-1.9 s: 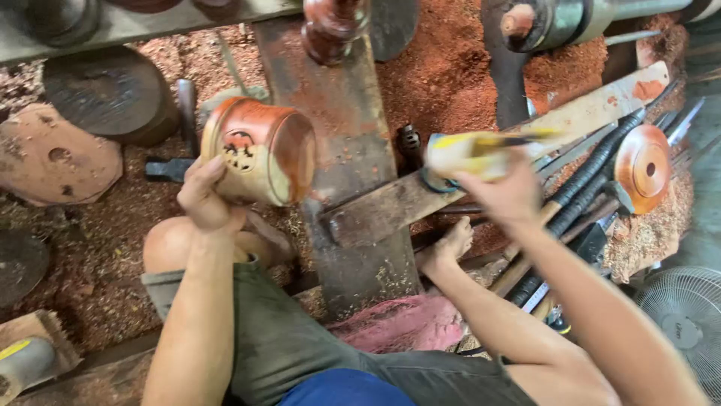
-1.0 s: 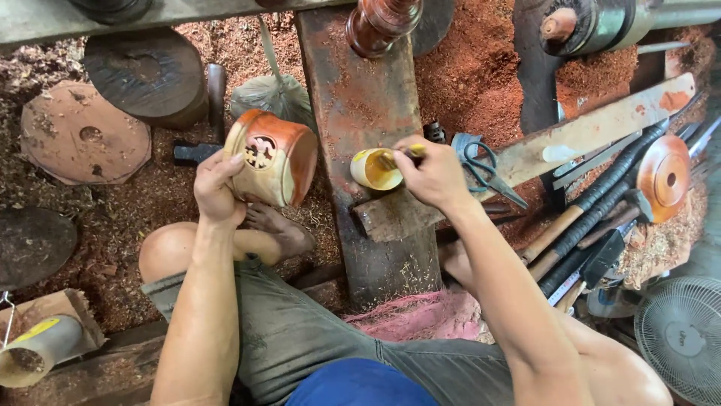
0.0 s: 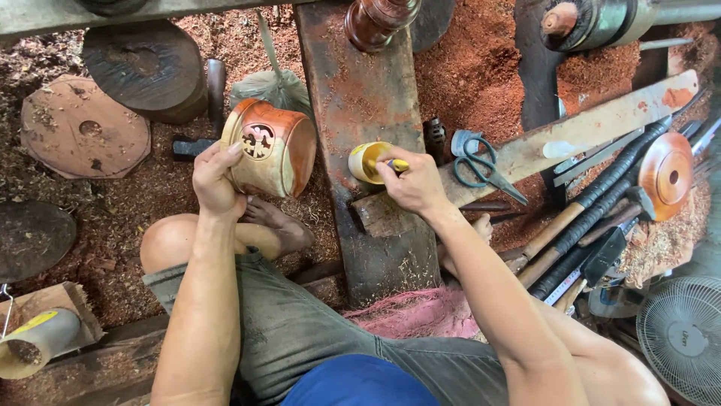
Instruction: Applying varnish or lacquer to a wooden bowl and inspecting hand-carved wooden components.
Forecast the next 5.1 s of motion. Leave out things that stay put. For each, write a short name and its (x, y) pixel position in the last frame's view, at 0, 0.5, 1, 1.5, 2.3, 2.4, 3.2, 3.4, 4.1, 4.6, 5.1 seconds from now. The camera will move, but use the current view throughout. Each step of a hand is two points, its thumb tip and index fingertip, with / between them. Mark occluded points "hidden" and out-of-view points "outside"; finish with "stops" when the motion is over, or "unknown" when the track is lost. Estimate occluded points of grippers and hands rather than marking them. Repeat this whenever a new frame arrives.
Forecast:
round carved wooden bowl: (269, 149) (270, 149) (276, 154) (262, 148) (206, 207) (204, 213) (179, 203) (179, 191) (189, 236) (239, 245) (231, 247)
yellow and blue paintbrush: (393, 165) (410, 167) (444, 175) (413, 180) (426, 176) (427, 180) (425, 169) (425, 167) (472, 124) (386, 197) (405, 210)
left hand: (231, 146)/(245, 143) (231, 146)/(249, 138) (235, 148)/(252, 146) (214, 144)/(232, 134) (132, 235)/(151, 187) (134, 246)/(150, 200) (136, 232)/(143, 190) (148, 208)/(161, 189) (93, 257)/(119, 214) (156, 245)/(190, 211) (143, 246)/(178, 213)
right hand: (379, 165)/(381, 161) (403, 165)/(401, 161) (447, 177)/(446, 170) (413, 175)/(412, 169) (418, 168)/(419, 169) (420, 169)/(420, 170) (427, 162)/(427, 163) (426, 160)/(424, 161) (489, 102)/(487, 117) (397, 197)/(400, 189) (431, 194)/(432, 187)

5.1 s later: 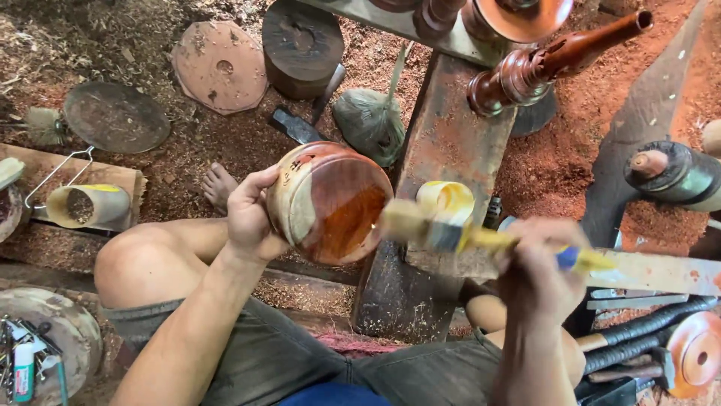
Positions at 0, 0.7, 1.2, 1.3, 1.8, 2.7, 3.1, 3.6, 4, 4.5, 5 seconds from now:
round carved wooden bowl: (331, 203) (320, 195) (317, 175) (315, 168) (299, 162) (317, 186) (335, 200) (354, 236) (361, 221) (359, 213) (351, 210)
yellow and blue paintbrush: (496, 241) (426, 299) (478, 193) (433, 204) (413, 216) (490, 257) (414, 340) (483, 288) (488, 250) (460, 258) (385, 341)
left hand: (274, 165)/(312, 156) (257, 162)/(293, 152) (258, 153)/(292, 139) (260, 152)/(294, 135) (244, 154)/(273, 132) (250, 166)/(282, 145) (291, 174)/(317, 163) (326, 193)/(365, 193) (339, 201)/(350, 214) (329, 195)/(343, 205) (318, 187)/(339, 195)
right hand: (528, 237)/(528, 233) (431, 311)/(437, 294) (492, 203)/(493, 194) (439, 216)/(440, 210) (436, 229)/(433, 225) (486, 276)/(490, 265) (410, 363)/(418, 346) (490, 298)/(489, 282) (490, 267)/(492, 257) (462, 267)/(464, 263) (392, 362)/(384, 345)

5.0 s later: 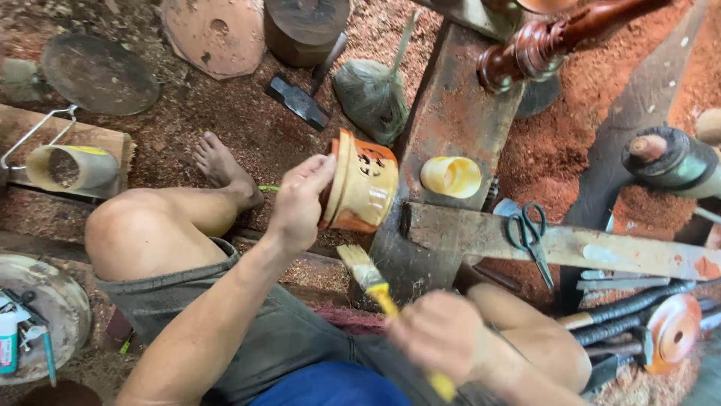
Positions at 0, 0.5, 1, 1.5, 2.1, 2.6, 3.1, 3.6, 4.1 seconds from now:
round carved wooden bowl: (360, 183) (369, 182) (370, 190) (354, 185) (346, 188) (335, 203) (335, 202) (335, 214) (358, 231)
yellow and blue paintbrush: (394, 316) (395, 291) (473, 201) (485, 242) (439, 283) (479, 269) (381, 333) (476, 280) (432, 311)
left hand: (326, 156)/(347, 165) (346, 178)/(359, 188) (341, 195)/(349, 207) (313, 155)/(346, 151) (303, 153)/(337, 144) (280, 165)/(310, 154) (278, 169)/(307, 160) (280, 179)/(302, 184) (320, 218)/(318, 235)
right hand: (402, 336)/(394, 320) (394, 293)/(398, 287) (476, 212)/(477, 204) (480, 241)/(479, 233) (451, 304)/(457, 281) (484, 284)/(486, 273) (390, 373)/(398, 364) (503, 298)/(505, 288) (494, 262)/(494, 263)

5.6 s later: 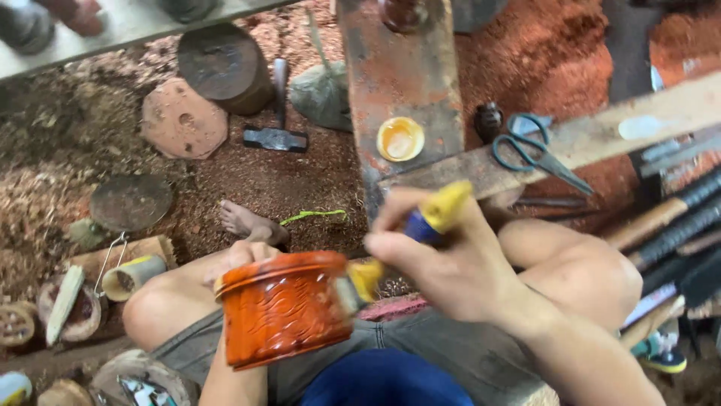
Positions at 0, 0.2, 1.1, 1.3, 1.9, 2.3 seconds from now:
round carved wooden bowl: (284, 309) (276, 320) (255, 234) (256, 223) (294, 226) (280, 221)
yellow and blue paintbrush: (389, 257) (367, 258) (400, 208) (371, 294) (424, 158) (362, 372)
left hand: (241, 271)/(244, 276) (233, 276)/(241, 281) (248, 253)/(284, 241) (240, 246)/(272, 228) (239, 227)/(258, 200) (227, 226)/(247, 197)
right hand: (373, 244)/(380, 249) (373, 228)/(383, 237) (427, 222)/(428, 199) (390, 309)/(388, 291) (441, 167)/(441, 158) outside/(362, 388)

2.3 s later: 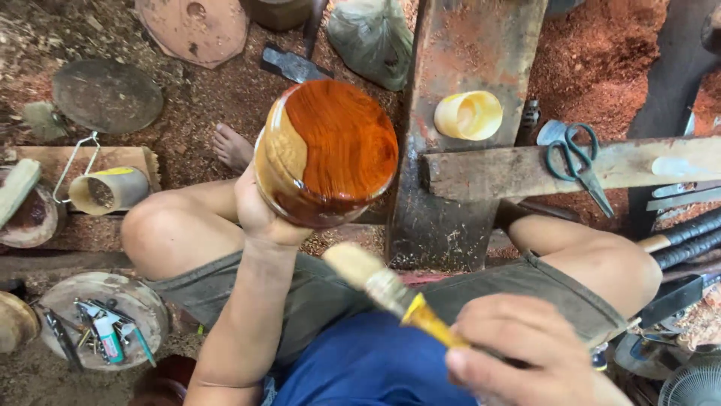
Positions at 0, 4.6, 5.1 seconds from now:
round carved wooden bowl: (326, 153) (67, 308) (67, 308)
yellowish plastic varnish cup: (469, 116) (696, 179) (700, 199)
yellow and blue paintbrush: (439, 329) outside outside
left hand: (265, 142)/(296, 115) (624, 400)/(634, 393) (464, 144)/(464, 140)
right hand: (454, 372)/(449, 346) (704, 178)/outside outside

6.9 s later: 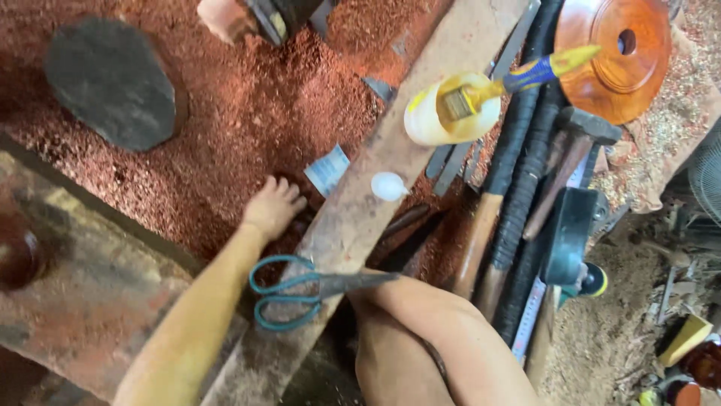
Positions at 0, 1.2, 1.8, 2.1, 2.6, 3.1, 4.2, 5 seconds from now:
dark carved wooden pipe piece: hidden outside outside outside outside outside (271, 389) (262, 400)
dark carved wooden pipe piece: hidden (513, 381) outside (193, 373) (182, 359) (154, 403) stops
left hand: (291, 212)/(304, 198) outside outside outside outside outside outside outside
right hand: (352, 235)/(356, 222) (551, 399)/(487, 337) (201, 381)/(199, 379) (173, 344)/(178, 317) (195, 349)/(187, 335) outside outside outside/(200, 405)

